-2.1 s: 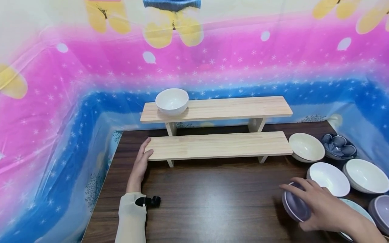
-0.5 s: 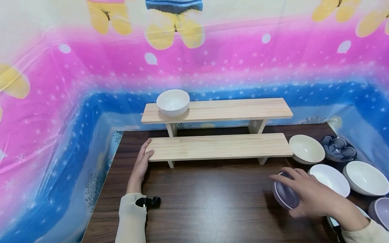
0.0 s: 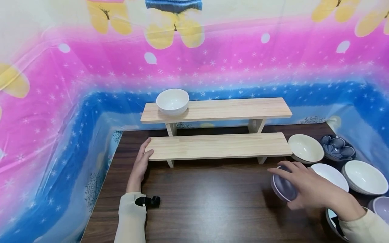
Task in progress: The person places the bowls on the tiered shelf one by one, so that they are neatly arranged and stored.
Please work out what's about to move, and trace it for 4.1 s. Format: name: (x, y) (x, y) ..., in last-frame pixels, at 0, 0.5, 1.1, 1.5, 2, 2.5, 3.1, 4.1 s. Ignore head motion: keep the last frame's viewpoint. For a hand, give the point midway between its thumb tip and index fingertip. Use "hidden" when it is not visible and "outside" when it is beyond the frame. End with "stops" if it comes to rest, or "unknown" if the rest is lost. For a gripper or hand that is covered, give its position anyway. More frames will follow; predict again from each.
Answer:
purple bowl: (290, 184) (288, 177) (288, 167) (282, 162) (277, 156) (271, 149) (261, 143) (246, 127)
right hand: (269, 185) (267, 176) (268, 166) (262, 162) (257, 156) (252, 151) (244, 145) (230, 129)

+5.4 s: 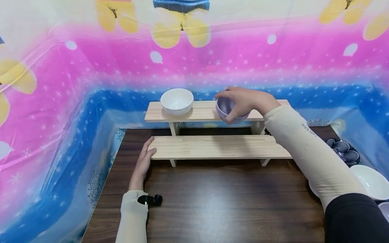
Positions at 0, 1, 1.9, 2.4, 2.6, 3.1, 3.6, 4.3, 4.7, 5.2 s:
purple bowl: (232, 109) (218, 103) (213, 101) stops
right hand: (216, 110) (203, 103) (198, 101) (195, 102) (195, 102) (195, 100) (210, 100) (231, 105) (240, 107) (259, 111)

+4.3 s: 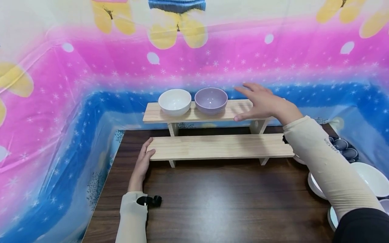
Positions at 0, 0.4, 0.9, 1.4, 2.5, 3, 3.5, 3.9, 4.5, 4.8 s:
cream bowl with brown rim: (301, 157) (301, 157) (301, 157) (301, 157) (301, 157) (301, 157) (301, 157) (308, 150) stops
right hand: (228, 105) (238, 107) (257, 111) (277, 113) (291, 132) (288, 140) (286, 145) stops

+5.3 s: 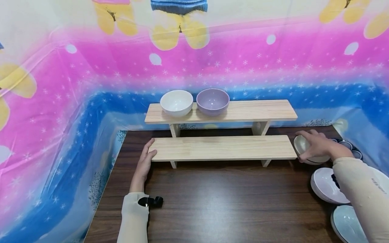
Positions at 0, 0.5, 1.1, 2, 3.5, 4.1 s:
cream bowl with brown rim: (312, 150) (313, 147) (318, 140) (322, 130) (324, 114) (320, 111)
right hand: (289, 145) (291, 142) (295, 137) (298, 126) (298, 112) (294, 109)

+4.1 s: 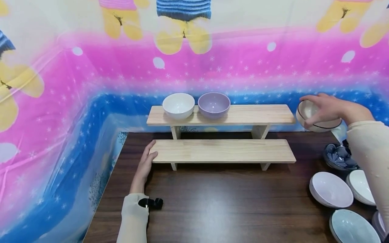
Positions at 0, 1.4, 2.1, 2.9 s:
cream bowl with brown rim: (318, 115) (299, 110) (285, 108) (266, 105)
right hand: (293, 113) (276, 109) (262, 107) (244, 104)

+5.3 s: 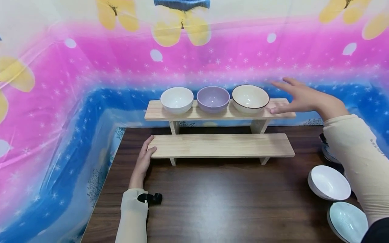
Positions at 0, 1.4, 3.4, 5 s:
dark blue flower-patterned bowl: (332, 153) (332, 153) hidden (333, 145)
right hand: (263, 97) (315, 121) unknown

